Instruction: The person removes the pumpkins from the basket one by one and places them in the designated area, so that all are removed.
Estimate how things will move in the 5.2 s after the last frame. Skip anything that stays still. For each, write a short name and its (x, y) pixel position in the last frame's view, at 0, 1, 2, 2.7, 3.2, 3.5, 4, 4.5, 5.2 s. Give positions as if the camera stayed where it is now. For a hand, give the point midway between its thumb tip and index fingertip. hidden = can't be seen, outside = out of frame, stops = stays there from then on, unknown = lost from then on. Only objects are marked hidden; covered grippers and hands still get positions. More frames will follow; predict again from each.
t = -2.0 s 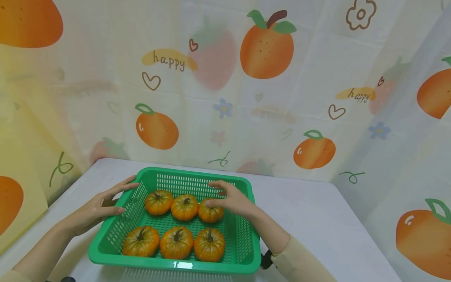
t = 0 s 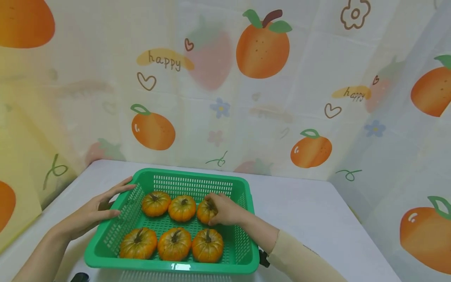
small orange pumpkin: (208, 212) (207, 212) (208, 208) (218, 189) (235, 175) (248, 170) (261, 172) (269, 180) (275, 190)
right hand: (203, 211) (202, 211) (202, 206) (211, 188) (227, 174) (240, 169) (255, 170) (263, 177) (268, 187)

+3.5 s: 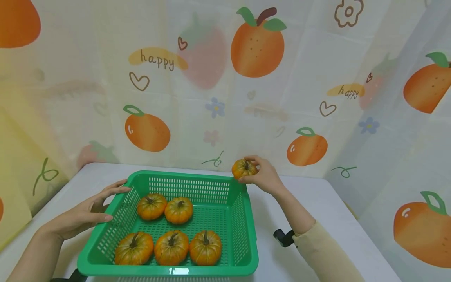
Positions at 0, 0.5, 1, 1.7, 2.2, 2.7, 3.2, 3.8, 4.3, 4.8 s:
small orange pumpkin: (245, 170) (258, 172) (266, 179) (271, 189) stops
right hand: (237, 169) (252, 169) (259, 176) (265, 187) (265, 188) (265, 187) (266, 185) (269, 166) (256, 148) (230, 139)

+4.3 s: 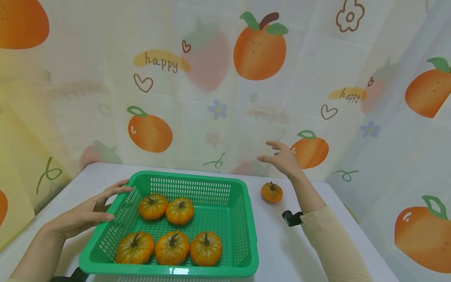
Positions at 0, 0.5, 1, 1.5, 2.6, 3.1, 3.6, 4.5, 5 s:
right hand: (257, 149) (231, 140) (206, 144) (189, 161) (167, 197) (172, 203) (174, 206) (176, 210) (178, 211)

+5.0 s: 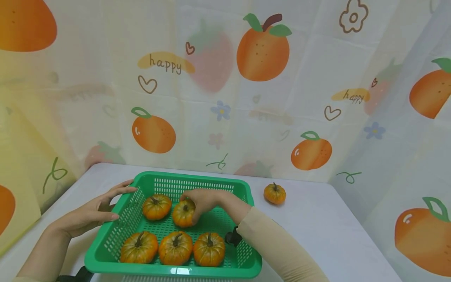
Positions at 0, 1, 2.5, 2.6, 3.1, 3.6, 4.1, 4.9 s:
small orange pumpkin: (185, 214) (195, 193) (225, 174) (227, 174) (244, 174) (264, 173) (281, 171) (297, 188)
right hand: (182, 211) (191, 192) (221, 173) (223, 173) (239, 172) (259, 172) (276, 171) (292, 186)

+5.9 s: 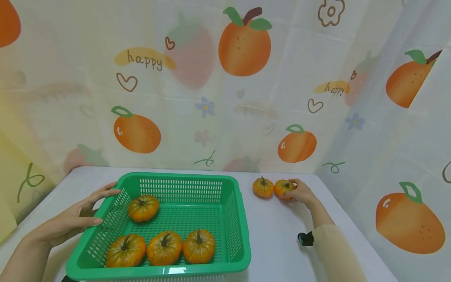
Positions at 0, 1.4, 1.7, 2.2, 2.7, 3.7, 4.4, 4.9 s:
right hand: (281, 188) (283, 176) (279, 171) (267, 163) (242, 153) (178, 156) (141, 183) (132, 193)

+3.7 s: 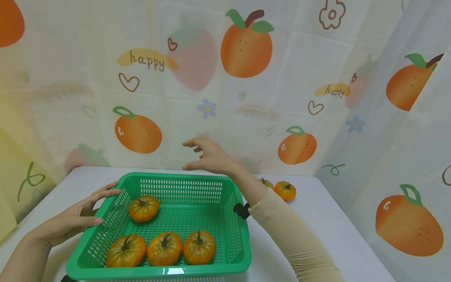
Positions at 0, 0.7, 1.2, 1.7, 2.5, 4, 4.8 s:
small orange pumpkin: (144, 209) (144, 209) (144, 209) (144, 209) (143, 211) (149, 210) (156, 192)
right hand: (179, 156) (142, 183) (133, 193) (134, 200) (137, 207) (141, 209) (149, 190)

